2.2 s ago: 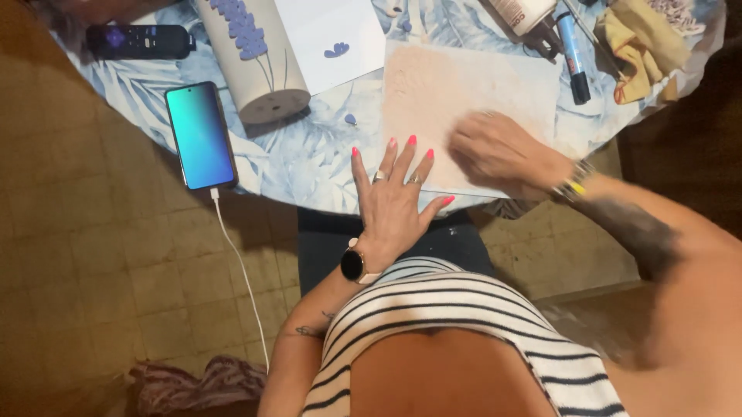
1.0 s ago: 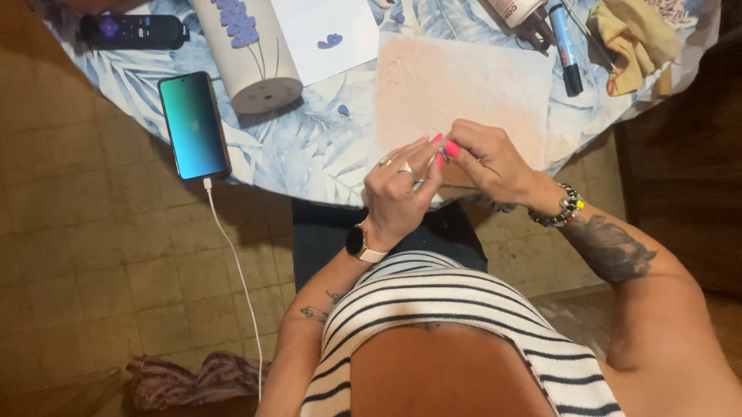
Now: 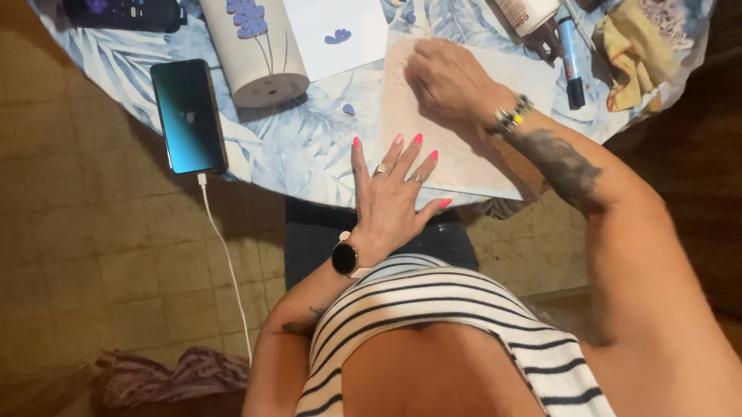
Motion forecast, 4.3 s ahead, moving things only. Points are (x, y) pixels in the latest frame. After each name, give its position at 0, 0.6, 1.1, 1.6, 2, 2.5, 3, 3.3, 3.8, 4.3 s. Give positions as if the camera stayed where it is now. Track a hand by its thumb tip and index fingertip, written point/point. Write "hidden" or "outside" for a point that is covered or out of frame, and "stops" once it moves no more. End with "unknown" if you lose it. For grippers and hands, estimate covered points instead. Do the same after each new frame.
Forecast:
small purple petal piece: hidden hidden (450, 138) (449, 151) (447, 153) (454, 153) (460, 154) (463, 154) (462, 162) (458, 165)
left hand: (446, 200)/(435, 156) (453, 210)/(436, 154) (444, 161)/(441, 126) (444, 158)/(452, 138) (444, 159)/(450, 141) (447, 181)/(437, 153) (445, 179)/(438, 152) (460, 174)/(468, 140) (458, 171)/(467, 151) (456, 172)/(460, 156)
right hand: (410, 71)/(424, 77) (419, 90)/(424, 90) (452, 137)/(452, 152) (451, 142)/(453, 163) (451, 148)/(455, 164) (451, 138)/(461, 141) (477, 157)/(483, 155) (466, 149)/(461, 168) (464, 153)/(464, 175) (462, 157)/(463, 178)

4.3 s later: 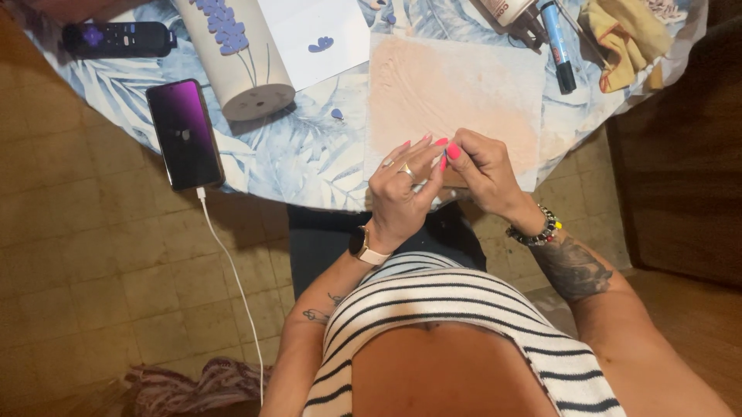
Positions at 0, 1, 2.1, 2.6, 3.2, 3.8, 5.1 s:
small purple petal piece: (446, 155) hidden hidden (428, 130) (417, 134) (423, 137) (435, 143)
left hand: (444, 163)/(446, 146) (449, 194)/(433, 147) (464, 193)/(441, 146) (420, 152)/(423, 130) (410, 137)/(417, 137) (416, 140)/(421, 137) (435, 147)/(435, 136)
right hand: (450, 147)/(454, 168) (435, 115)/(440, 116) (517, 142)/(528, 136) (432, 129)/(438, 106) (419, 136)/(426, 107) (425, 135)/(436, 120) (439, 136)/(437, 159)

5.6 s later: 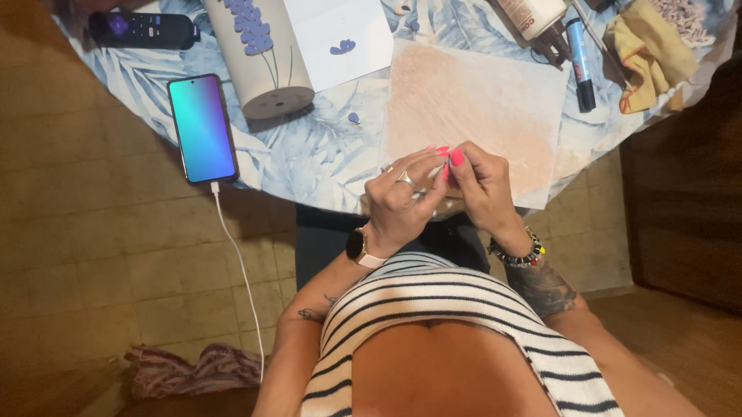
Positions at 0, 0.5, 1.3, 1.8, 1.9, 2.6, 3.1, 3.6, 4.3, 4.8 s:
small purple petal piece: (449, 161) hidden hidden hidden hidden (457, 161) (449, 162) (424, 146) (396, 123) (388, 112)
left hand: (446, 167)/(446, 158) (456, 177)/(445, 151) (455, 198)/(443, 158) (456, 203)/(444, 158) (457, 203)/(444, 158) (453, 183)/(461, 155) (445, 173)/(447, 151) (412, 164)/(419, 149) (377, 120)/(393, 117) (366, 110)/(382, 107)
right hand: (455, 154)/(449, 181) (468, 154)/(471, 155) (482, 156)/(492, 156) (461, 138)/(471, 135) (510, 174)/(508, 171) (466, 156)/(457, 171) (459, 159)/(450, 182) (422, 143)/(433, 135) (380, 120)/(389, 101) (377, 108)/(383, 93)

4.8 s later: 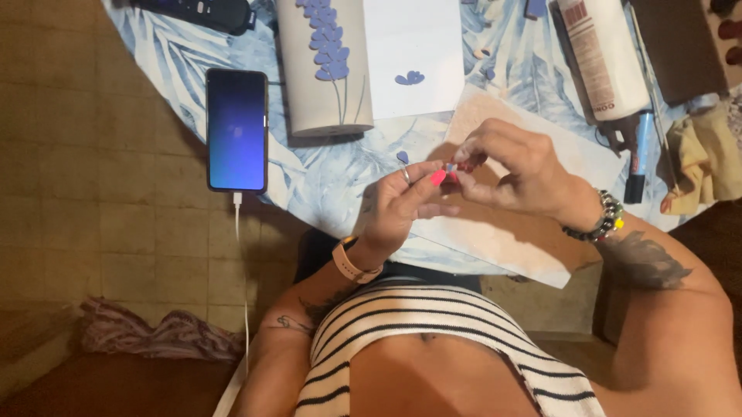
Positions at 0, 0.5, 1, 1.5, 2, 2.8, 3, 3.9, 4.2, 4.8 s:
small purple petal piece: (451, 169) (413, 68) stops
left hand: (437, 173)/(450, 167) (453, 179)/(439, 142) (447, 175)/(440, 155) (444, 172)/(440, 158) (444, 171)/(441, 159) (445, 173)/(446, 159) (455, 186)/(457, 171) (458, 197)/(452, 203) stops
right hand: (449, 174)/(461, 161) (418, 70)/(424, 59) (406, 76)/(404, 63) (415, 52)/(401, 58) (409, 50)/(396, 63) (446, 2)/(438, 3) (493, 46)/(482, 54) (428, 124)/(416, 95) stops

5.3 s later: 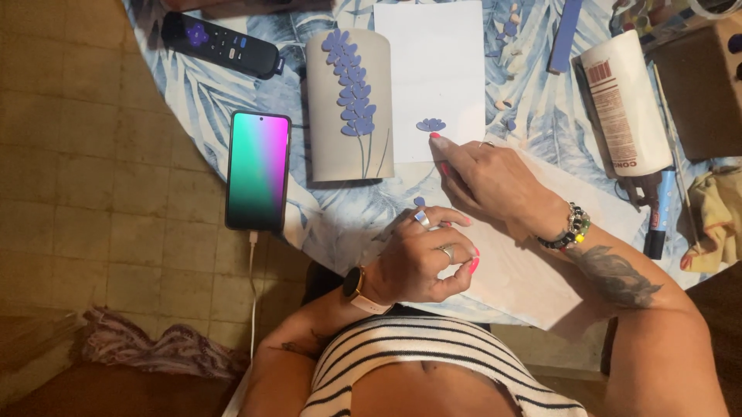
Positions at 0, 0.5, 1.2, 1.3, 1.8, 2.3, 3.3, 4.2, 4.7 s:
left hand: (472, 259)/(461, 265) (472, 259)/(460, 265) (472, 258)/(460, 264) (472, 259)/(460, 265) (471, 258)/(460, 264) (471, 258)/(461, 266) (481, 268)/(474, 267) (525, 395)/(543, 355) (484, 349)/(509, 352)
right hand: (448, 174)/(439, 146) (448, 175)/(442, 150) (443, 177)/(429, 144) (441, 173)/(429, 142) (446, 168)/(433, 147) (452, 163)/(450, 143) (519, 179)/(515, 149) outside/(616, 411) outside

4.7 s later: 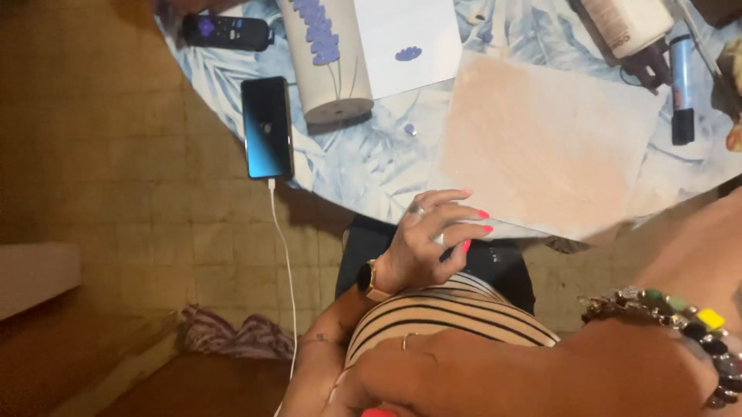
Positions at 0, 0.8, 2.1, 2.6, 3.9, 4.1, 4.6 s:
small purple petal piece: (409, 130) (409, 130) (467, 173) (433, 164) (467, 198) (477, 198) hidden
left hand: (466, 238)/(488, 234) (408, 195)/(422, 177) (455, 189)/(450, 175) (427, 147)/(422, 148) (462, 222)/(461, 214) (472, 231)/(451, 208) (512, 280)/(511, 224)
right hand: (439, 276)/(419, 272) (436, 137)/(433, 125) (462, 188)/(463, 159) (418, 65)/(427, 36) (465, 205)/(461, 228) (473, 204)/(474, 224) (558, 219)/(570, 217)

